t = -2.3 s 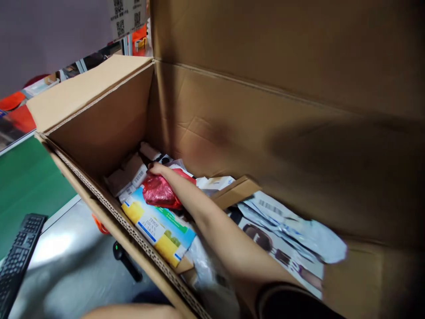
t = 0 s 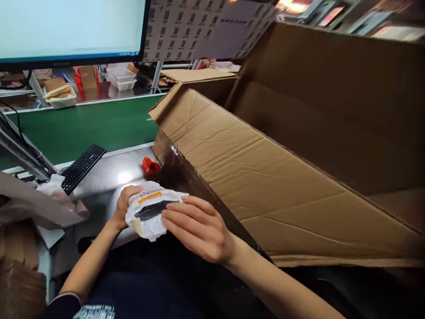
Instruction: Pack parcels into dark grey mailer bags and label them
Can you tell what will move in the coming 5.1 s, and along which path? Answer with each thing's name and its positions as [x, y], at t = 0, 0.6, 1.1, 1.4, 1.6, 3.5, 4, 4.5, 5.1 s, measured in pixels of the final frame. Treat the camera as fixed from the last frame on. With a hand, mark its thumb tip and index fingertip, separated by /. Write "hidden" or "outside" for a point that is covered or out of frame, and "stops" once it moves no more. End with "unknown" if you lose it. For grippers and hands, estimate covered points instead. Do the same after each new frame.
small white plastic parcel with barcode and orange stripe: [153, 210] [158, 208] [163, 209] [158, 207] [158, 214] [170, 213] [162, 220] [154, 202] [116, 195]
left hand: [142, 203]/[140, 191] [148, 205]/[145, 196] [159, 210]/[158, 198] [150, 209]/[152, 201] [152, 218]/[153, 206] unknown
right hand: [171, 221]/[160, 225] [178, 232]/[162, 229] unknown

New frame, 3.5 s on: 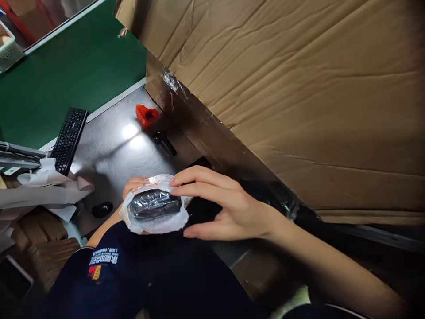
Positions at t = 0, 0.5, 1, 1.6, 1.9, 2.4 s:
small white plastic parcel with barcode and orange stripe: [154, 206] [147, 212] [149, 169] [114, 165] [115, 164] [130, 165]
right hand: [182, 227]/[168, 194] [174, 219]/[163, 225] [150, 143]/[151, 138] [144, 177]/[144, 175] [144, 180]/[145, 178] [143, 197]/[140, 195]

